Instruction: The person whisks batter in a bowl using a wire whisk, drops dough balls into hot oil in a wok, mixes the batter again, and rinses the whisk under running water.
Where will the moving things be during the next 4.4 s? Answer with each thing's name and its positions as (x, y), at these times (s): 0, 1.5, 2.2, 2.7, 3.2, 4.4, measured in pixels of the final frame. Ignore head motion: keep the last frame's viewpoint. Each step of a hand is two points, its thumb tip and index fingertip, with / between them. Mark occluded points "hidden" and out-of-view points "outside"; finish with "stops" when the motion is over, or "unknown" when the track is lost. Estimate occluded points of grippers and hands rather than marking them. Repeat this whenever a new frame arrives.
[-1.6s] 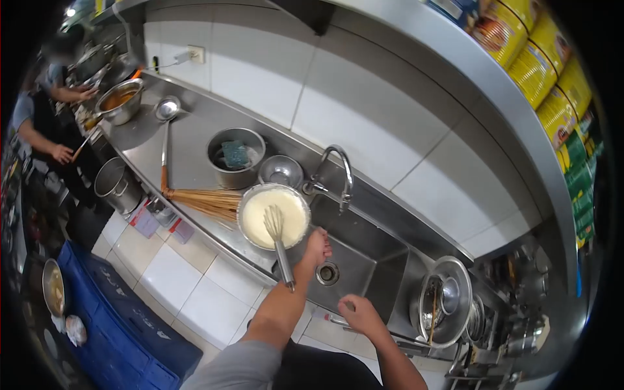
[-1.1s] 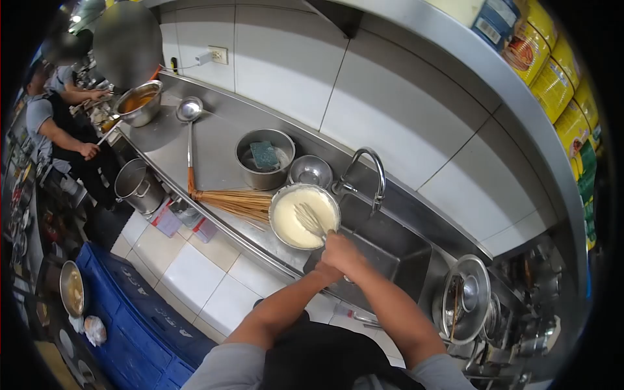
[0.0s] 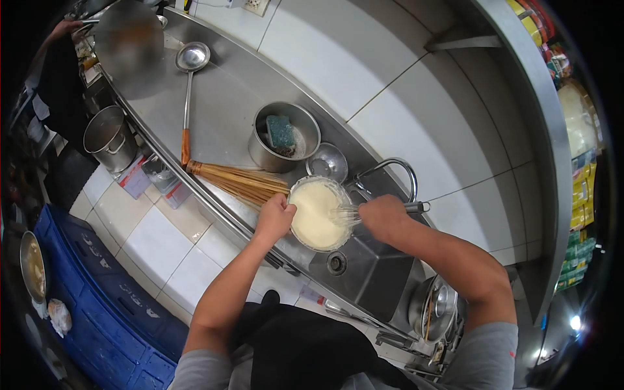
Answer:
wire whisk: (361, 213) (341, 225) (345, 220) (351, 208) (344, 187) (346, 219)
right hand: (372, 217)/(373, 215) (349, 235)/(350, 232) (355, 242)/(356, 239) (368, 213)/(367, 210) (361, 191)/(359, 188) (362, 227)/(361, 226)

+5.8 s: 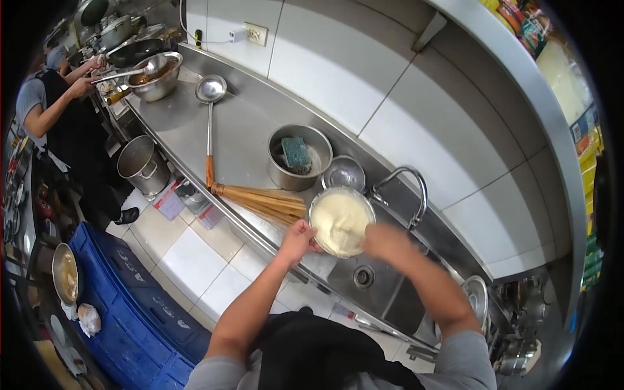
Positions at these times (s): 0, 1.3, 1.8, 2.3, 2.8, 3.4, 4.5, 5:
wire whisk: (363, 237) (365, 227) (366, 222) (360, 236) (356, 216) (351, 233) (357, 240) (359, 225)
right hand: (369, 237)/(375, 235) (365, 228)/(371, 226) (369, 236)/(371, 232) (367, 234)/(371, 231) (359, 230)/(370, 223) (361, 239)/(362, 233) (363, 242)/(370, 237) (361, 239)/(369, 235)

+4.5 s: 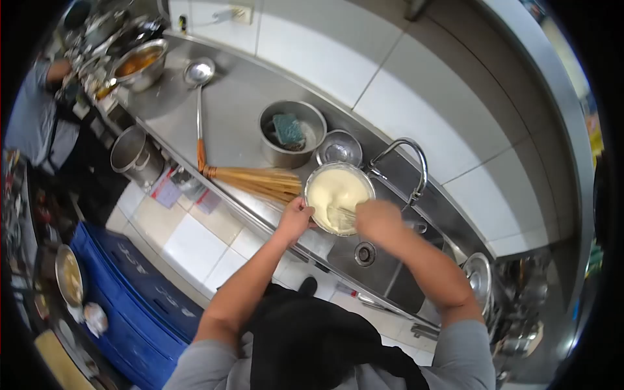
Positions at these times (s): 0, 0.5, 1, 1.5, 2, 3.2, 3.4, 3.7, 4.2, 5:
wire whisk: (355, 216) (356, 200) (358, 207) (356, 215) (356, 202) (372, 203) (367, 221) (373, 203) (378, 208) (369, 190)
right hand: (362, 218)/(368, 213) (359, 215)/(368, 210) (358, 216)/(372, 207) (364, 208)/(369, 207) (360, 205)/(366, 199) (382, 209)/(387, 203) (379, 222)/(382, 216) (384, 211)/(387, 206) (382, 212)/(390, 207) (383, 200)/(381, 198)

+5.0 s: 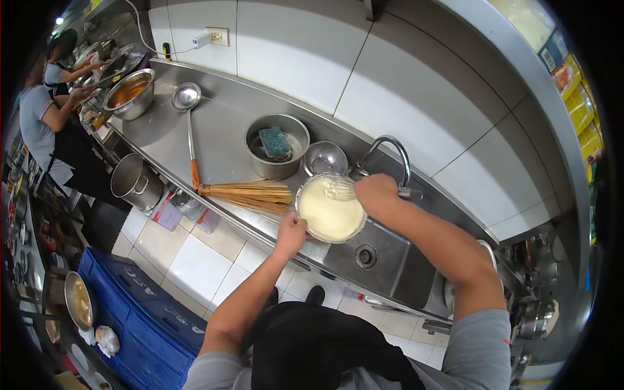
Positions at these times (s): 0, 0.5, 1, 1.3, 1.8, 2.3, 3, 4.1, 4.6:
wire whisk: (355, 191) (358, 212) (358, 214) (352, 231) (349, 221) (355, 210) (347, 206) (375, 213) (371, 210)
right hand: (369, 198)/(368, 197) (357, 222)/(366, 221) (358, 228)/(366, 226) (363, 231)/(365, 230) (358, 225)/(363, 224) (358, 225)/(365, 223) (354, 214)/(360, 207) (373, 223)/(388, 223) (370, 218)/(381, 220)

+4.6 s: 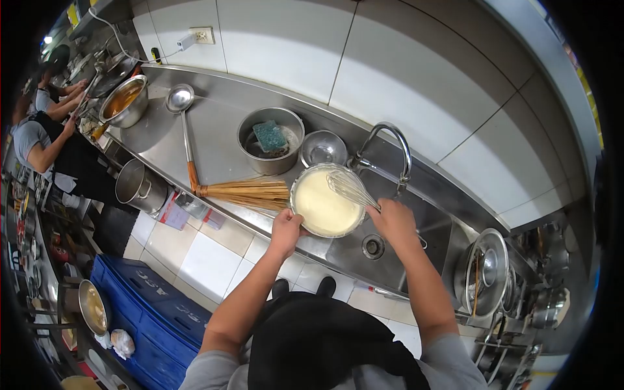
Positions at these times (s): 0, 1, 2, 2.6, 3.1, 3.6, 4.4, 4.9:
metal bowl of batter: (329, 200) (330, 199) (353, 207) (324, 209) (327, 207) stops
wire whisk: (371, 203) (370, 211) (392, 232) (354, 224) (344, 212) (351, 213) (344, 208) (346, 219)
left hand: (303, 216)/(299, 218) (303, 217)/(298, 220) (331, 220)/(335, 218) (303, 231)/(307, 228) (301, 229)/(305, 226) (303, 227)/(300, 230) stops
right hand: (370, 211)/(383, 213) (372, 224)/(390, 225) (389, 244)/(397, 246) (365, 229)/(364, 227) (356, 229)/(357, 227) (354, 217)/(364, 211) (347, 217)/(359, 208) (351, 218)/(372, 220)

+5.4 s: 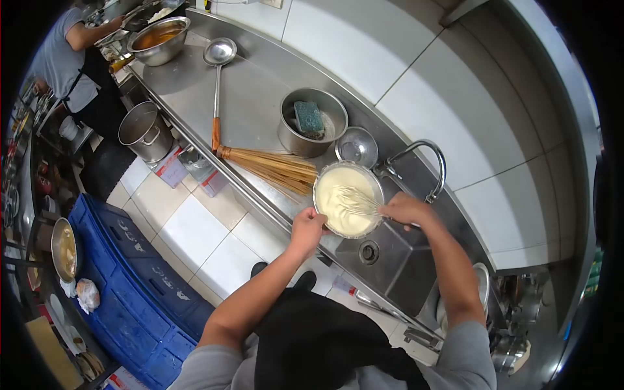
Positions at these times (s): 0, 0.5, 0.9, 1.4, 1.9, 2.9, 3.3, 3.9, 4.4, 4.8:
wire whisk: (374, 209) (374, 217) (377, 217) (368, 212) (371, 204) (396, 234) (384, 245) (394, 256) (401, 246) (394, 242)
left hand: (325, 216)/(320, 219) (326, 216)/(319, 218) (323, 213)/(317, 215) (323, 215)/(317, 217) (323, 214)/(316, 216) (322, 212)/(322, 214) (383, 217)/(378, 220) (394, 203)/(405, 210) (397, 202)/(406, 210) (386, 213)/(391, 212)
right hand: (379, 214)/(396, 225) (377, 214)/(394, 225) (375, 217)/(391, 218) (371, 212)/(382, 206) (376, 203)/(388, 195) (402, 250)/(404, 255) (384, 254)/(386, 260) (394, 211)/(400, 199) (409, 212)/(405, 216) (403, 210)/(398, 216)

